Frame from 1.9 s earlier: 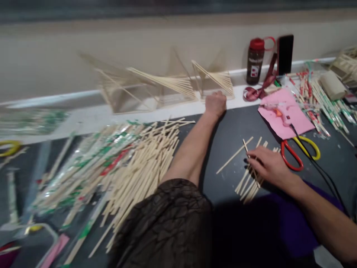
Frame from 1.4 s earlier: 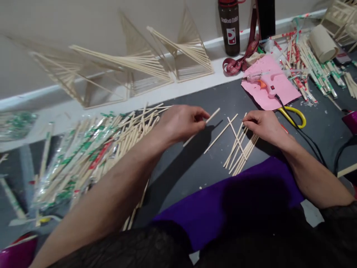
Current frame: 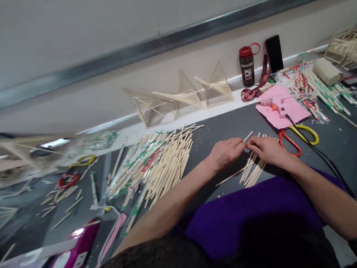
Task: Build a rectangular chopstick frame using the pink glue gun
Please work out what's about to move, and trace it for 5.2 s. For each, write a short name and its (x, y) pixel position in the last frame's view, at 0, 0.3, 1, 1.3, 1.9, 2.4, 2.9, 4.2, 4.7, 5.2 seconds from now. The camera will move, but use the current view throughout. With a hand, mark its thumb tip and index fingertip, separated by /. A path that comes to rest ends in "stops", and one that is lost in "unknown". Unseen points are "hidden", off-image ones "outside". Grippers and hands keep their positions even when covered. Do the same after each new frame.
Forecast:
wooden chopstick: (227, 122) (219, 113) (216, 104) hidden hidden hidden hidden hidden hidden (221, 106)
left hand: (239, 146)/(242, 145) (213, 113)/(215, 115) (214, 107)/(215, 109) (214, 107)/(214, 109) (213, 108)/(214, 110) (213, 107)/(214, 109) (213, 107)/(214, 109) (219, 111)/(220, 110) (218, 110)/(220, 110) (216, 107)/(218, 108)
right hand: (250, 145)/(250, 148) (257, 139)/(259, 142) (248, 156)/(250, 158) (248, 156)/(250, 159) (248, 156)/(249, 159) (248, 157)/(249, 159) (248, 157)/(249, 159) (252, 156)/(254, 160) (251, 156)/(253, 160) (249, 156)/(252, 157)

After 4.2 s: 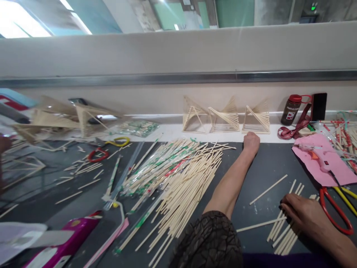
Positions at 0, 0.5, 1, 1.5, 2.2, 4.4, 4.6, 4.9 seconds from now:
wooden chopstick: hidden hidden (256, 135) (276, 145) (275, 197) (258, 193) (235, 191) (211, 177)
wooden chopstick: (268, 190) (268, 190) (268, 190) (268, 190) (279, 189) hidden (248, 162) (248, 162)
left hand: (253, 139)/(253, 138) (253, 137)/(253, 137) (253, 135)/(252, 135) (282, 159)/(274, 164) (290, 214)/(277, 209) (268, 200)/(267, 206) (244, 192)/(247, 198) (230, 184)/(231, 189)
right hand: (284, 203)/(284, 209) (283, 203)/(283, 208) (283, 203)/(283, 204) (310, 178)/(305, 179) (285, 178)/(283, 181) unknown

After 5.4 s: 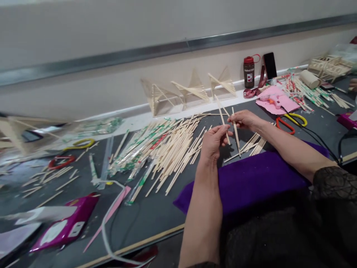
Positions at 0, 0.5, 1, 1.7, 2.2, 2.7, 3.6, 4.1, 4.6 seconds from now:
wooden chopstick: (223, 121) (213, 124) (223, 126) (228, 122) stops
wooden chopstick: (236, 132) (236, 137) (242, 133) (235, 119) (234, 123) stops
left hand: (230, 125)/(229, 127) (218, 122)/(218, 124) (230, 125)/(228, 127) (236, 125)/(234, 128) (235, 130)/(234, 131) (234, 131)/(235, 130) stops
right hand: (228, 120)/(229, 122) (225, 129)/(226, 132) (231, 124)/(233, 125) (227, 111)/(231, 113) (230, 118)/(234, 124) (228, 119)/(233, 124) (227, 123)/(230, 127) stops

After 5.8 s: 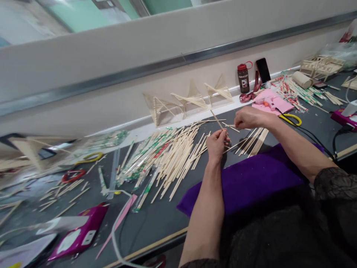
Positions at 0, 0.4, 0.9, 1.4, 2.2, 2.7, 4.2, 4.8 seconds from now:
wooden chopstick: hidden (232, 113) (227, 123) (231, 123) (227, 124) (230, 123) (228, 128) (228, 127)
left hand: (227, 130)/(228, 131) (225, 128)/(227, 129) (223, 129)/(225, 130) (220, 128)/(222, 129) (223, 128)/(225, 129) (228, 130)/(229, 132) (231, 134)/(233, 138) (230, 134)/(231, 138)
right hand: (240, 124)/(239, 128) (232, 118)/(233, 118) (225, 123)/(227, 124) (230, 122)/(231, 124) (225, 122)/(226, 125) (228, 117)/(229, 121) (225, 128)/(227, 132) (228, 129)/(228, 133)

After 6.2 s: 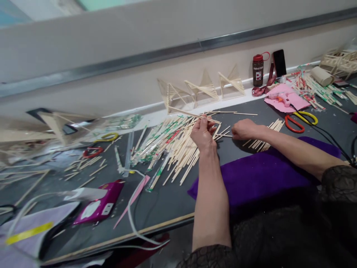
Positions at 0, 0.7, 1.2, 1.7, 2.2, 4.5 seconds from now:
wooden chopstick: (195, 115) (184, 114) (190, 112) (176, 116) (170, 121) (240, 109)
wooden chopstick: (195, 116) (186, 115) (191, 113) (177, 115) (171, 121) (241, 109)
left hand: (204, 115)/(206, 116) (197, 114)/(198, 114) (202, 112)/(204, 113) (189, 114)/(192, 113) (183, 117)/(185, 115) (243, 119)/(247, 119)
right hand: (237, 136)/(237, 136) (249, 114)/(245, 114) (253, 111)/(252, 113) (254, 121)/(252, 124) (230, 112)/(229, 112) unknown

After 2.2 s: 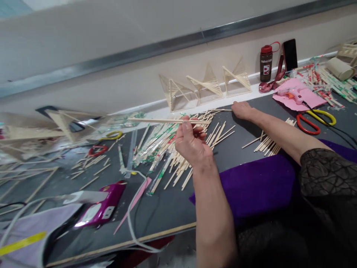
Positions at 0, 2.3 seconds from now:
wooden chopstick: (170, 121) (248, 108)
wooden chopstick: (171, 121) (250, 108)
left hand: (185, 117)/(187, 114) (252, 120)/(256, 119)

